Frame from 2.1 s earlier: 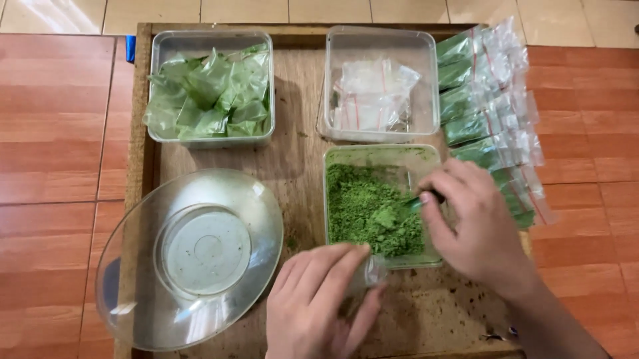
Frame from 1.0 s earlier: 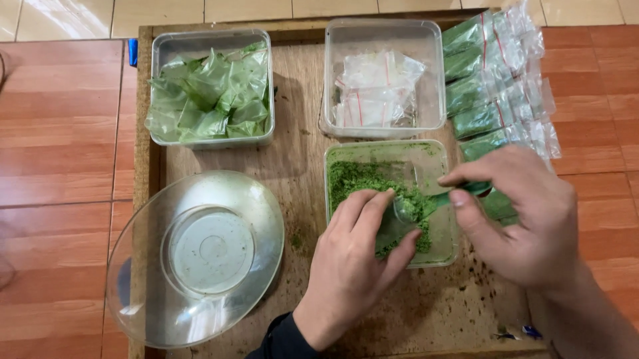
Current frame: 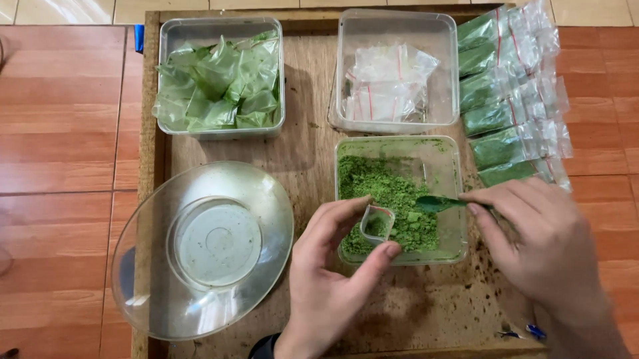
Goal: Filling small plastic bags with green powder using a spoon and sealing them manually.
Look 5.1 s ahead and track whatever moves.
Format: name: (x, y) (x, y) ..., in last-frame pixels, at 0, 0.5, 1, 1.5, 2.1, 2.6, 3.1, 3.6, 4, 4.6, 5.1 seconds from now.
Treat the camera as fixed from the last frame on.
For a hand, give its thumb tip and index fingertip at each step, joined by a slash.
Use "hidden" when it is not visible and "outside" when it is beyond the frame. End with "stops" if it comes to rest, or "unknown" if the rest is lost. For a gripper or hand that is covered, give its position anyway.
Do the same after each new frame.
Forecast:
green plastic spoon: (454, 203) (442, 208) (447, 209) (472, 200) (499, 218) (441, 219) stops
small clear zip bag: (376, 225) (365, 222) (375, 231) (402, 224) (399, 226) (399, 225) (423, 231) (418, 243) (410, 249) (418, 254) (421, 263)
left hand: (394, 245)/(370, 199) (377, 243)/(364, 203) (398, 253)/(376, 205) (417, 242)/(395, 195) (422, 242)/(399, 197) (420, 241)/(401, 198) (427, 253)/(418, 229) (421, 260)/(411, 237) (412, 263)/(405, 253) (411, 263)/(405, 252) (424, 297)/(414, 266)
right hand: (473, 207)/(468, 201) (442, 209)/(434, 202) (456, 204)/(445, 200) (492, 197)/(480, 190) (532, 219)/(522, 212) (453, 224)/(454, 208) (425, 247)/(440, 215) (431, 249)/(435, 238) (418, 259)/(427, 254) (421, 261)/(432, 250) (437, 271)/(444, 264)

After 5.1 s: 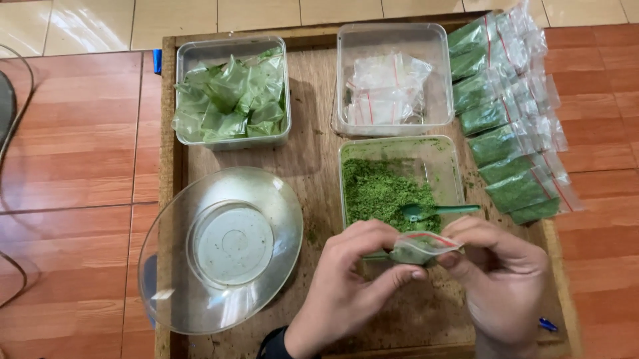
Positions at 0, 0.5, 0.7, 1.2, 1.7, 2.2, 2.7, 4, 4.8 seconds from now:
small clear zip bag: (423, 247) (424, 247) (425, 249) (427, 248) (436, 216) (426, 213) (434, 215) (426, 226) (428, 238)
left hand: (426, 276)/(416, 250) (437, 293)/(405, 259) (425, 268)/(408, 264) (416, 269)/(407, 260) (385, 258)/(375, 215) (372, 253)/(355, 208) (377, 247)/(372, 222) (403, 237)/(400, 232) (419, 261)/(402, 247)
right hand: (439, 256)/(445, 249) (422, 251)/(428, 247) (425, 262)/(423, 249) (427, 254)/(421, 248) (430, 229)/(451, 186) (424, 223)/(434, 194) (433, 222)/(439, 208) (423, 237)/(429, 230) (452, 235)/(444, 228)

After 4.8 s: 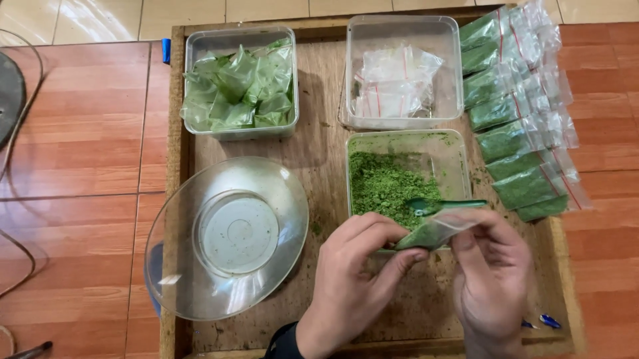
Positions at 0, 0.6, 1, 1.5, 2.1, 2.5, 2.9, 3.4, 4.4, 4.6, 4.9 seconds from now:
small clear zip bag: (435, 231) (431, 224) (432, 226) (429, 236) (431, 252) (422, 252) (424, 254) (408, 251) (413, 268) (432, 270) (541, 134)
left hand: (427, 253)/(409, 239) (409, 245)/(400, 241) (402, 249)/(398, 245) (415, 268)/(398, 260) (411, 271)/(401, 261) (406, 266)/(398, 262) (412, 267)/(405, 264) (403, 257)/(396, 262) (414, 268)/(410, 268) (403, 259)/(403, 261) (377, 268)/(362, 294)
right hand: (460, 229)/(451, 222) (418, 249)/(434, 211) (439, 241)/(453, 199) (425, 257)/(412, 240) (424, 286)/(418, 288) (426, 272)/(408, 265) (424, 266)/(406, 256) (418, 267)/(419, 260) (415, 278)/(415, 269) (459, 271)/(460, 261) (575, 124)/(578, 106)

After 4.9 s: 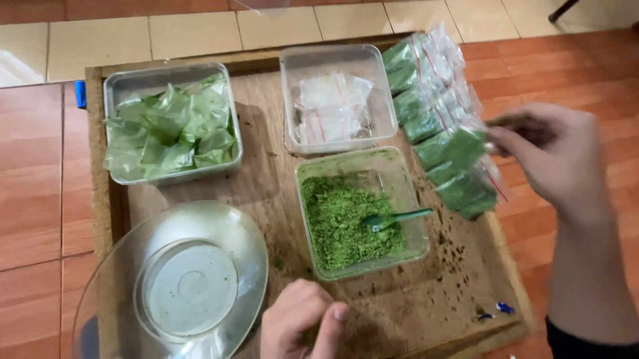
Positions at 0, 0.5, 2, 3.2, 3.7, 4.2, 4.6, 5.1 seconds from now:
small clear zip bag: (465, 146) (409, 59) hidden hidden hidden hidden hidden hidden
small clear zip bag: hidden hidden (355, 257) (378, 305) (377, 313) (369, 310) (353, 320) (370, 317)
left hand: (344, 304)/(334, 331) (354, 306)/(343, 308) (358, 314)/(292, 243) (400, 339)/(408, 338) (358, 338)/(355, 333) outside/(342, 298) (371, 358)/(345, 303) (369, 326)/(360, 300)
right hand: (490, 134)/(488, 119) (407, 70)/(416, 61) (385, 256)/(370, 252) (369, 301)/(385, 307) (356, 341)/(345, 271) (369, 323)/(369, 318) (365, 344)/(359, 262) (381, 320)/(381, 301)

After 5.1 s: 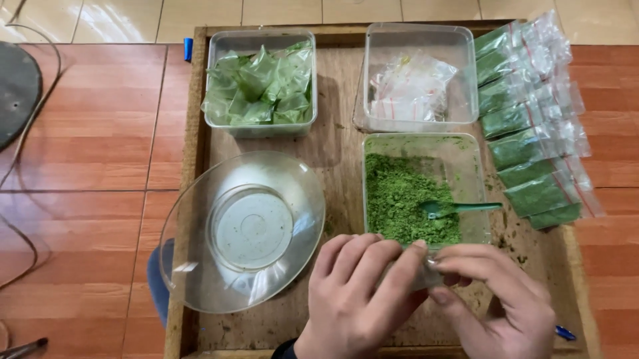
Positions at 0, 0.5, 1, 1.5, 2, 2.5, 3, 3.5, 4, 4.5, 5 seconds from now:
green plastic spoon: (459, 208) (459, 208) (459, 208) (459, 208) (459, 208) (459, 208) (462, 204) (462, 193) (453, 211) (464, 211) (476, 191)
small clear zip bag: (425, 271) (410, 268) (415, 269) (396, 321) (406, 317) (405, 299) (401, 299) (397, 299) stops
left hand: (429, 270)/(421, 251) (371, 273)/(367, 263) (386, 290)/(374, 293) (410, 341)/(415, 292) (413, 335)/(412, 293) (416, 321)/(417, 284) (413, 312)/(421, 289) (418, 316)/(409, 283) (418, 324)/(404, 280) (416, 321)/(406, 276) (418, 326)/(406, 279)
right hand: (433, 280)/(435, 266) (443, 276)/(440, 274) (454, 273)/(444, 269) (433, 349)/(420, 332) (440, 322)/(429, 318) (490, 213)/(491, 196) (477, 213)/(480, 201) (470, 190)/(466, 187) (461, 207)/(461, 201) (469, 208)/(471, 210) (484, 190)/(487, 183)

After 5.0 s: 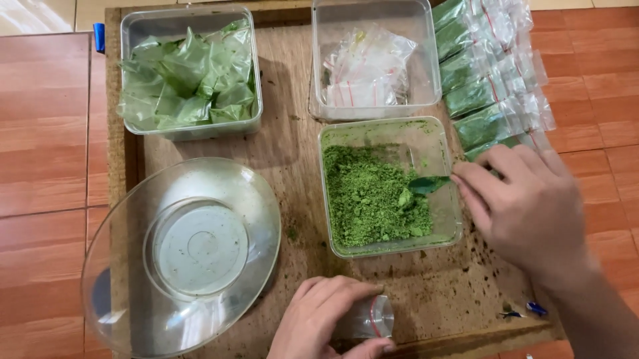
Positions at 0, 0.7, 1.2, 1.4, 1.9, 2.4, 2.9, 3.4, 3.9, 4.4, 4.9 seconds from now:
green plastic spoon: (445, 181) (443, 202) (446, 197) (439, 213) (453, 191) (477, 185) (457, 192) (512, 175) (452, 208) (465, 205) (465, 205)
small clear zip bag: (367, 318) (365, 317) (367, 321) (372, 330) (370, 287) (395, 223) (410, 220) (400, 217) (414, 227) (425, 220) (423, 229)
left hand: (393, 346)/(378, 289) (393, 345)/(377, 288) (395, 351)/(377, 292) outside/(384, 301) (402, 310)/(377, 250) (416, 235)/(396, 196) (436, 235)/(407, 190) (429, 237)/(404, 189) (437, 258)/(420, 199) (417, 262)/(410, 244) (405, 255)/(408, 248)
right hand: (454, 179)/(456, 171) (452, 197)/(451, 192) (457, 192)/(457, 187) (447, 209)/(449, 208) (468, 184)/(464, 176) (497, 165)/(487, 173) (472, 180)/(474, 182) (550, 154)/(536, 154) (425, 253)/(447, 188) (429, 236)/(433, 226) (418, 246)/(429, 221)

